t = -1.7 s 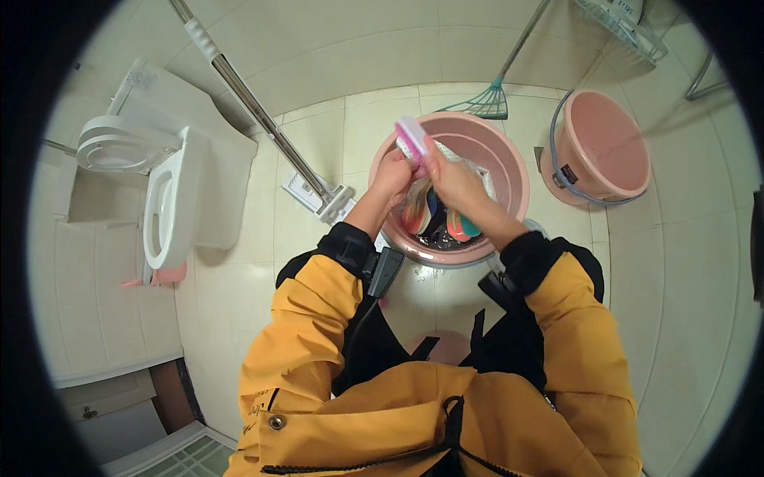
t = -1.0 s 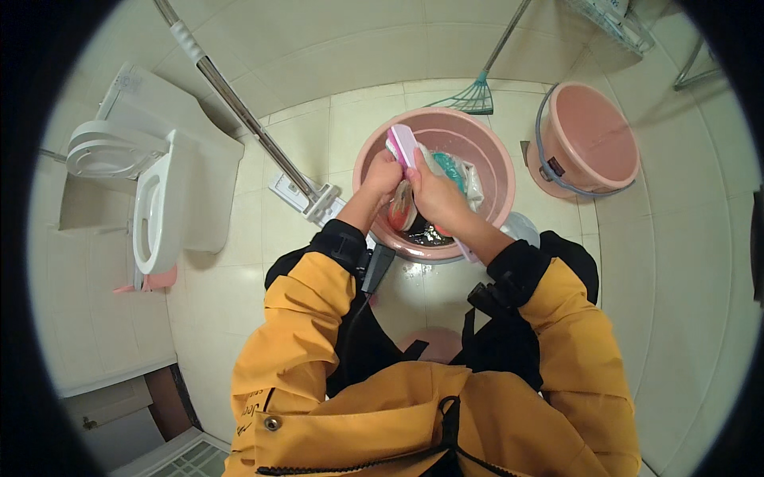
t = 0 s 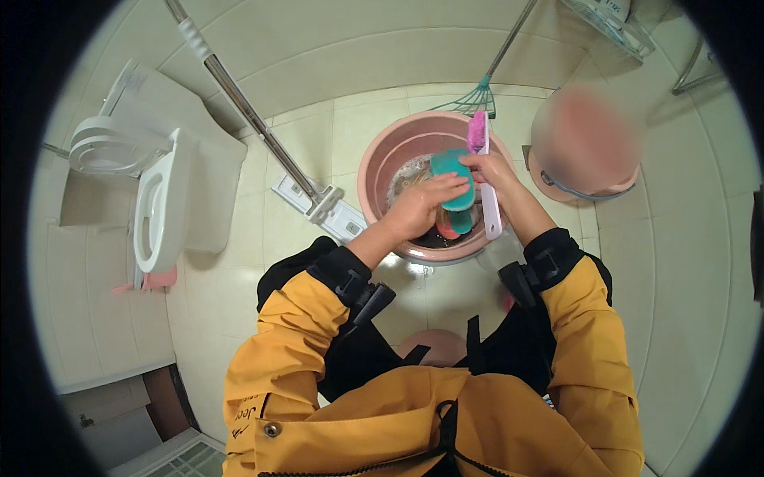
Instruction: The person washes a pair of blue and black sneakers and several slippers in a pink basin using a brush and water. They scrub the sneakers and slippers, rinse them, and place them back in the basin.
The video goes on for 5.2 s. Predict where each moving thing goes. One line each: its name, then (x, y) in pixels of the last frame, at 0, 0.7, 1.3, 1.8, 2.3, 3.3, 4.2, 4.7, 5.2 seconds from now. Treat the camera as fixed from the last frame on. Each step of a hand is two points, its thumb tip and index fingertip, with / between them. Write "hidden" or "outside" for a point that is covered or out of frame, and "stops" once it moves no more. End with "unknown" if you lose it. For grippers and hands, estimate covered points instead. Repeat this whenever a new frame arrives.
pink and white scrub brush: (483, 161) (452, 155) (425, 167) (437, 157) (451, 194) (436, 150) (455, 136) (436, 149) (433, 154)
teal shoe insole: (452, 179) (421, 175) (423, 188) (435, 199) (422, 157) (444, 190) (442, 175) (425, 164) (422, 166)
left hand: (431, 197)/(462, 181) (406, 133)/(432, 135) (408, 145)/(429, 147) (406, 152)/(428, 155) (404, 121)/(424, 126) (416, 139)/(434, 137) (428, 147)/(434, 141) (426, 160)/(433, 146) (424, 174)/(432, 154)
right hand: (462, 153)/(461, 155) (442, 156)/(444, 148) (433, 168)/(440, 149) (431, 170)/(441, 152) (440, 195)/(457, 195) (429, 155)/(444, 134) (449, 153)/(451, 117) (431, 149)/(451, 150) (426, 158)/(444, 163)

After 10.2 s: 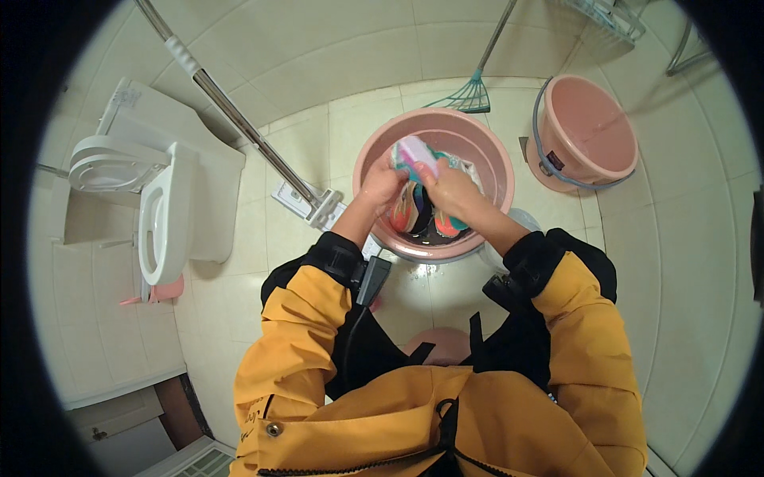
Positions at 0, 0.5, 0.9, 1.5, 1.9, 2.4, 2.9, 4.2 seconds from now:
pink and white scrub brush: (424, 162) (422, 160) (436, 150) (471, 136) (456, 144) (459, 139) (415, 149) (453, 151)
teal shoe insole: (414, 165) (412, 163) (420, 165) (423, 153) (416, 161) (421, 161) (413, 177) (403, 148)
left hand: (411, 171)/(416, 146) (411, 174)/(416, 146) (416, 174)/(423, 148) (400, 152)/(409, 135) (383, 130)/(399, 130) (419, 150)/(435, 146) (385, 133)/(412, 133) (367, 113)/(400, 108)
right hand: (419, 167)/(441, 172) (422, 159)/(444, 165) (430, 149)/(452, 158) (455, 139)/(462, 141) (440, 159)/(445, 148) (436, 142)/(440, 138) (411, 165)/(417, 134) (430, 157)/(434, 145)

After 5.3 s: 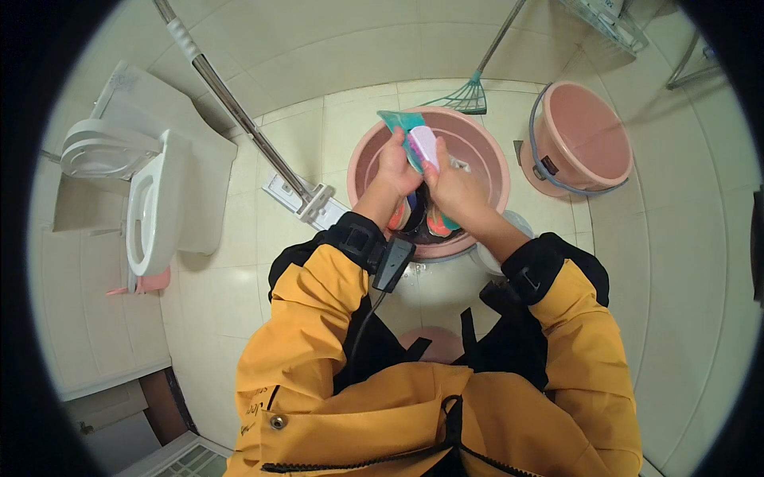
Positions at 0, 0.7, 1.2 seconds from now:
pink and white scrub brush: (429, 155) (457, 182) (444, 193)
teal shoe insole: (409, 141) (431, 179) (426, 191)
left hand: (394, 126)/(424, 125) (418, 199)/(413, 196) (423, 220)/(424, 218)
right hand: (424, 177)/(438, 148) (445, 182)/(461, 169) (440, 207)/(442, 195)

